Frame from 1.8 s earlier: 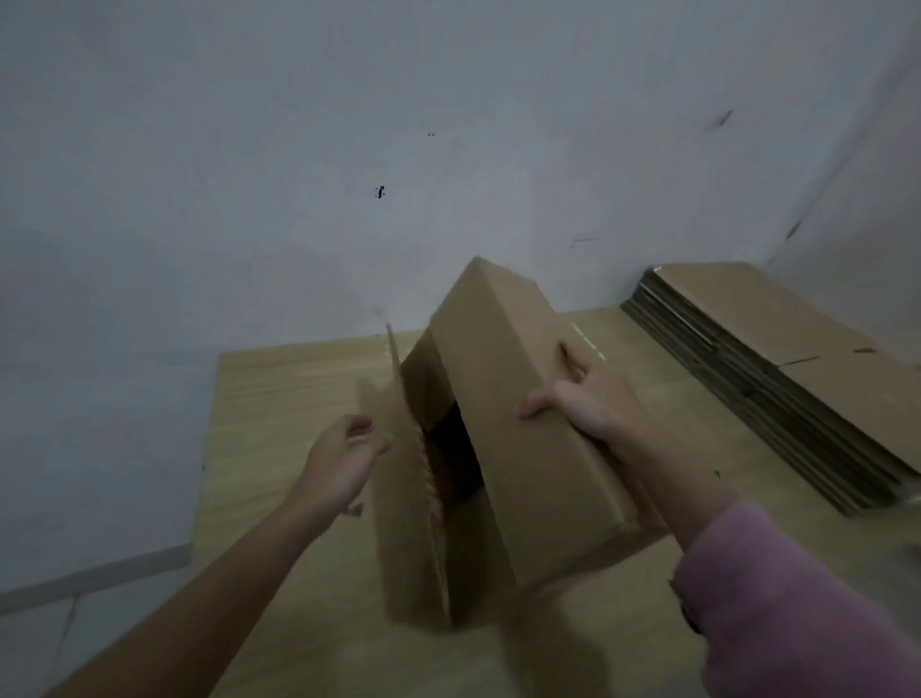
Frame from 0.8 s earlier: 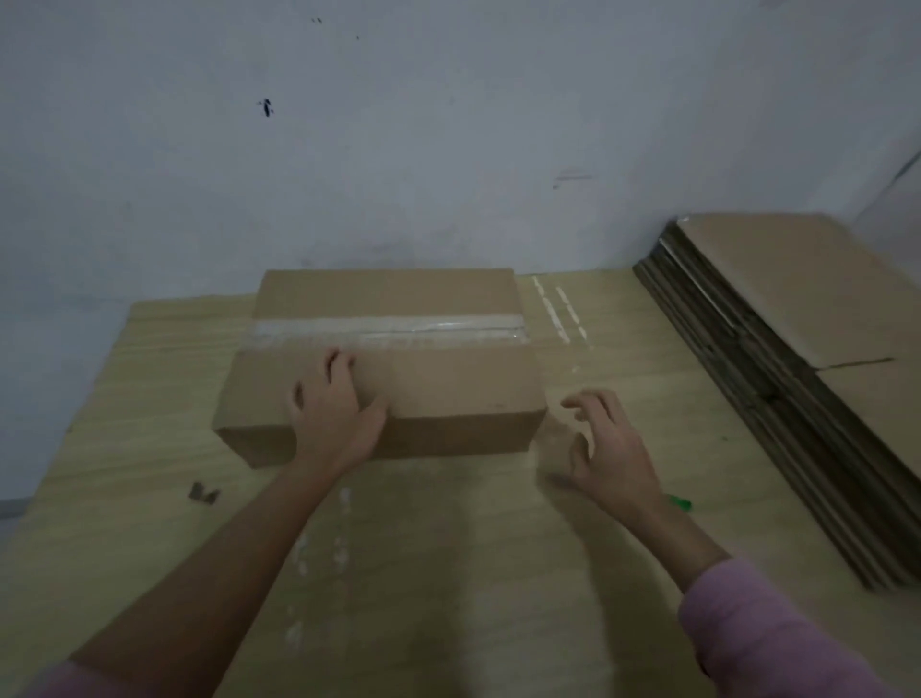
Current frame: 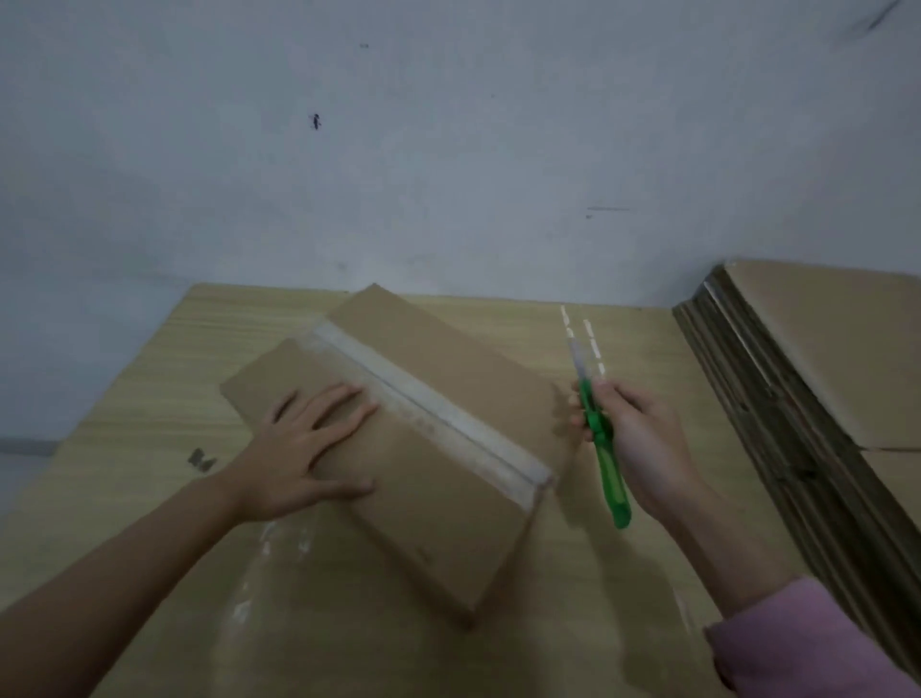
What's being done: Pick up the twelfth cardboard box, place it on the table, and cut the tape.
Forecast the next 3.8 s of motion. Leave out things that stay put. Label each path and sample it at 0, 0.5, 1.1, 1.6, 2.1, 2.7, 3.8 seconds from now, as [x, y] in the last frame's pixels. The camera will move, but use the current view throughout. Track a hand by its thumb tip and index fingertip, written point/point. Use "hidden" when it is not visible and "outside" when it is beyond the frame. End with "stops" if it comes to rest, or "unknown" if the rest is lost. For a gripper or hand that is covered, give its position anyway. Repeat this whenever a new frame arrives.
brown taped cardboard box: [410, 439] [427, 430] [388, 411] [392, 409] [393, 411] [394, 412] [405, 427]
green utility knife: [603, 443] [451, 392] [407, 379] [390, 372] [376, 359] [368, 361] [433, 418]
left hand: [370, 479]/[374, 393] [311, 339]/[288, 323] [311, 336]/[293, 319] [314, 338]/[299, 325] [314, 337]/[298, 323] [310, 338]/[301, 328] [372, 402]/[370, 386]
right hand: [590, 379]/[570, 391] [406, 344]/[389, 360] [343, 344]/[322, 359] [329, 348]/[305, 324] [334, 344]/[329, 354] [329, 352]/[315, 345] [407, 403]/[391, 388]

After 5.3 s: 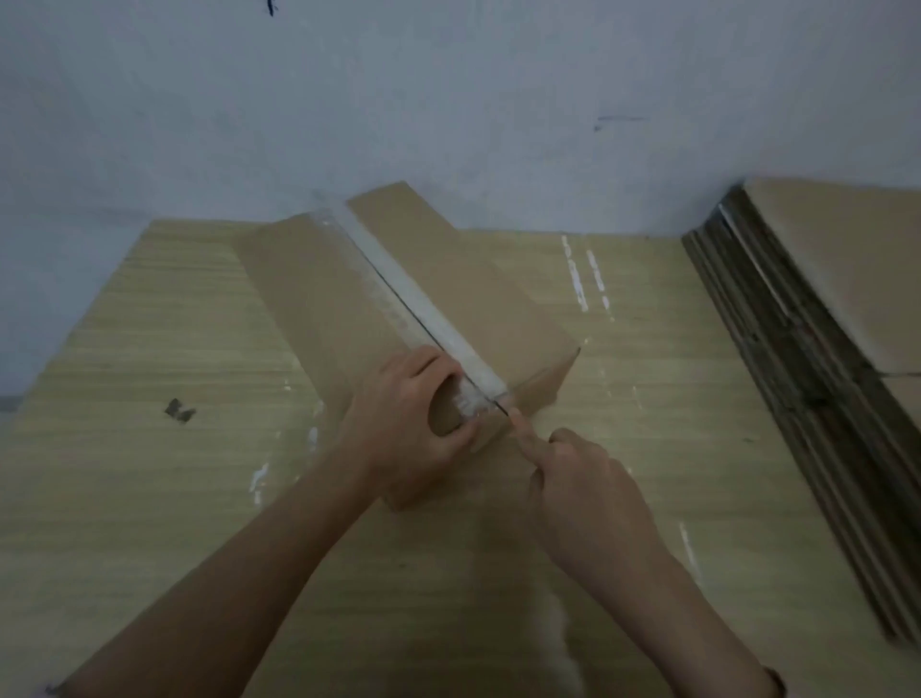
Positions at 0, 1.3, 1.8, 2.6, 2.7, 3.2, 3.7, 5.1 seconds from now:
brown taped cardboard box: [410, 331] [403, 332] [404, 335] [403, 334] [405, 333] [413, 335] [413, 338] [349, 411]
green utility knife: [544, 458] [538, 467] [559, 478] [548, 488] [551, 488] [595, 511] [558, 487] [548, 327]
left hand: [478, 419]/[461, 386] [473, 419]/[459, 358] [475, 417]/[466, 356] [491, 400]/[471, 387] [499, 407]/[486, 389] [478, 397]/[480, 396] [479, 398]/[483, 394] [432, 384]/[359, 299]
right hand: [529, 454]/[499, 373] [494, 432]/[495, 363] [547, 423]/[522, 401] [523, 429]/[506, 414] [522, 428]/[506, 412] [555, 439]/[533, 436] [526, 432]/[511, 416] [499, 308]/[516, 307]

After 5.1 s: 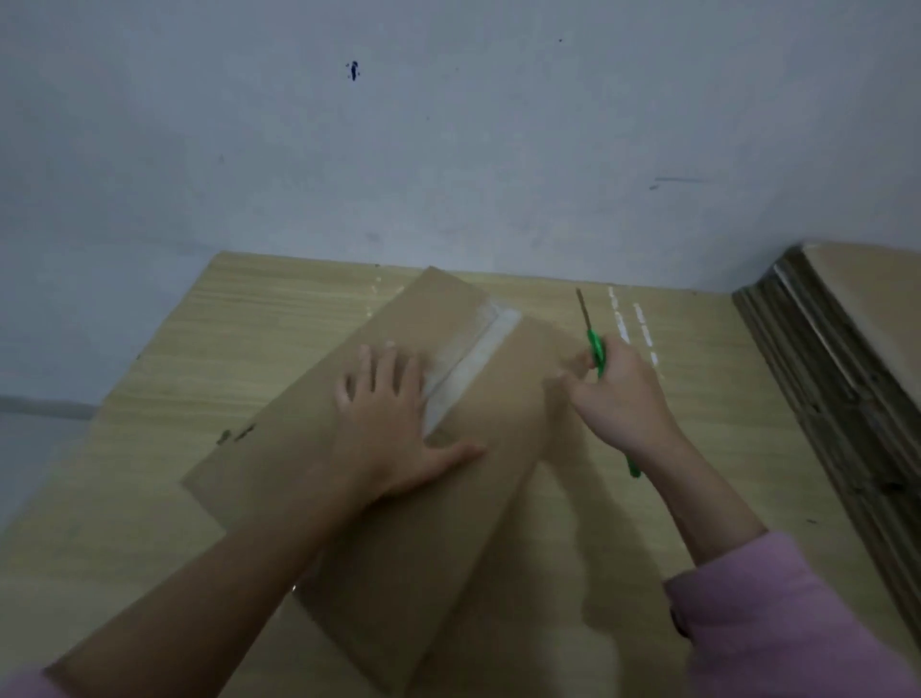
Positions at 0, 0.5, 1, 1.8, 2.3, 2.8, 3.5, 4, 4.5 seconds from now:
brown taped cardboard box: [403, 461] [456, 377] [439, 369] [454, 364] [454, 364] [456, 365] [482, 382] stops
green utility knife: [609, 389] [628, 466] [603, 449] [576, 528] [567, 513] [567, 506] [601, 556] [581, 554] [565, 517]
left hand: [493, 443]/[417, 345] [460, 369]/[473, 318] [477, 431]/[468, 412] [481, 425]/[497, 384] [482, 425]/[500, 384] [484, 418]/[503, 380] [497, 468]/[536, 448] [489, 477]/[536, 464] [513, 436]/[551, 398]
right hand: [558, 365]/[576, 365] [555, 433]/[580, 451] [546, 407]/[559, 414] [545, 485]/[545, 498] [545, 487]/[527, 479] [535, 496]/[532, 478] [596, 516]/[582, 537] [584, 490]/[564, 494] [568, 469]/[554, 474]

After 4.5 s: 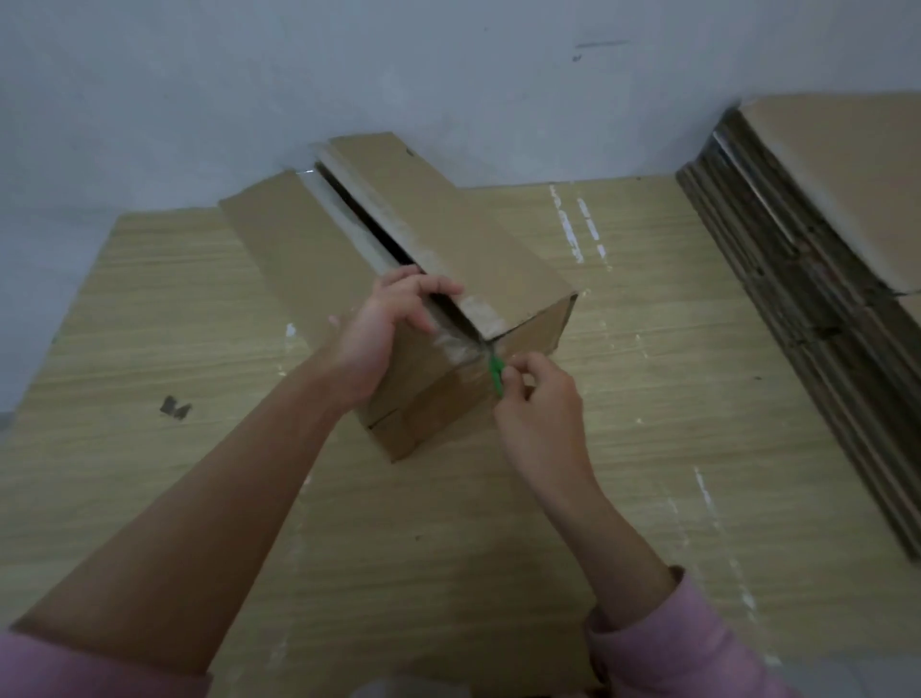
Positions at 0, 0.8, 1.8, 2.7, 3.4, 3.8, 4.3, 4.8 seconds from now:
brown taped cardboard box: [399, 288] [415, 263] [422, 269] [422, 274] [422, 273] [428, 279] [428, 279] [429, 261]
green utility knife: [509, 410] [537, 416] [536, 397] [536, 406] [578, 389] [529, 399] [522, 378] [610, 383]
left hand: [434, 334]/[475, 293] [463, 390]/[494, 261] [474, 385]/[504, 268] [473, 384]/[506, 267] [495, 361]/[477, 284] [486, 285]/[491, 299] [494, 302]/[478, 259] [552, 320]/[538, 276]
right hand: [508, 365]/[493, 371] [517, 357]/[501, 370] [517, 353]/[506, 368] [523, 365]/[505, 375] [555, 359]/[550, 338] [515, 407]/[487, 325] [495, 398]/[483, 292] [597, 401]/[602, 360]

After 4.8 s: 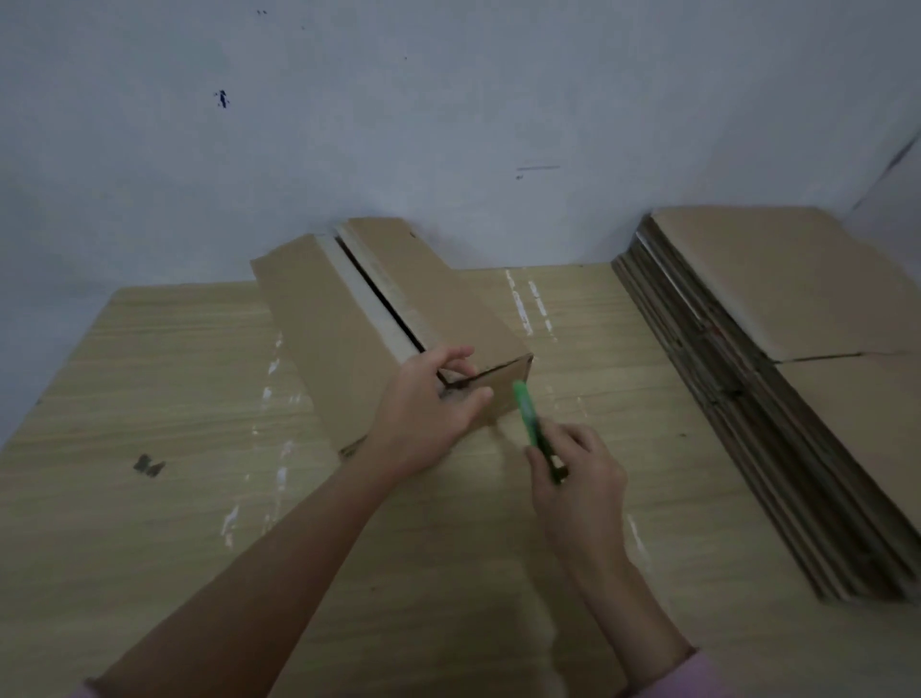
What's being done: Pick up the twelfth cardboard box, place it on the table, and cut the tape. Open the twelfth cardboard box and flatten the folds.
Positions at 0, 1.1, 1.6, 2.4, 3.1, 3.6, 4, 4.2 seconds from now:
brown taped cardboard box: [389, 334] [367, 343] [377, 353] [244, 346] [186, 387] [133, 379] [174, 367] [140, 364]
green utility knife: [541, 436] hidden [632, 507] stops
left hand: [489, 382]/[478, 347] [321, 371]/[347, 314] [366, 411]/[362, 389] [192, 364]/[180, 336] [233, 520]/[245, 521] [215, 396]/[206, 335] [153, 344]/[110, 276] outside
right hand: [534, 452]/[536, 416] [497, 307]/[493, 281] [435, 386]/[426, 366] [305, 377]/[286, 343] [344, 314]/[338, 339] [280, 240]/[284, 277] [270, 241]/[299, 254] [231, 277]/[223, 260]

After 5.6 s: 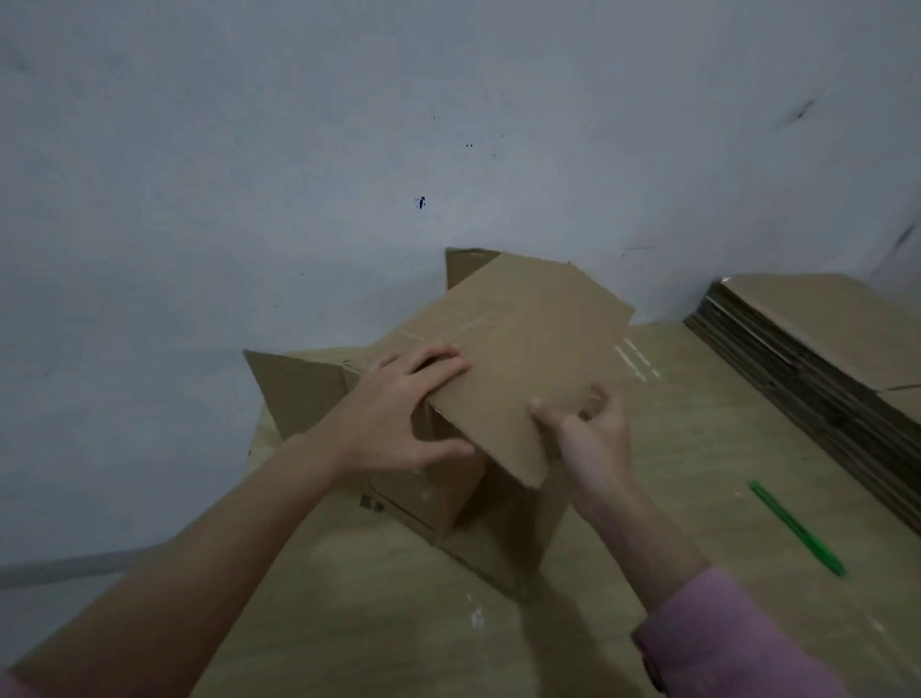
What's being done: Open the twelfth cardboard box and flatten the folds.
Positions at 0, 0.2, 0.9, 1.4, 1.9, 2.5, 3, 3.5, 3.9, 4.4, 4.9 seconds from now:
brown taped cardboard box: [460, 403] [450, 395] [473, 422] [475, 448] [486, 465] [460, 444] [468, 472] [475, 508] [474, 522] [473, 529] [555, 496]
left hand: [478, 443]/[473, 349] [479, 371]/[480, 322] [532, 406]/[528, 350] [552, 421]/[538, 387] [488, 404]/[448, 378] [445, 377]/[419, 356] [456, 413]/[427, 387] [469, 469]/[447, 436] [409, 489]/[368, 458] [388, 504]/[351, 484] [445, 438]/[439, 427]
right hand: [528, 400]/[578, 372] [579, 295]/[593, 274] [545, 409]/[533, 410] [606, 350]/[597, 358] [540, 390]/[537, 362] [473, 371]/[485, 348] [509, 418]/[516, 416] [493, 470]/[505, 433] [536, 487]/[563, 454] [541, 496]/[600, 490] [677, 454]/[688, 460]

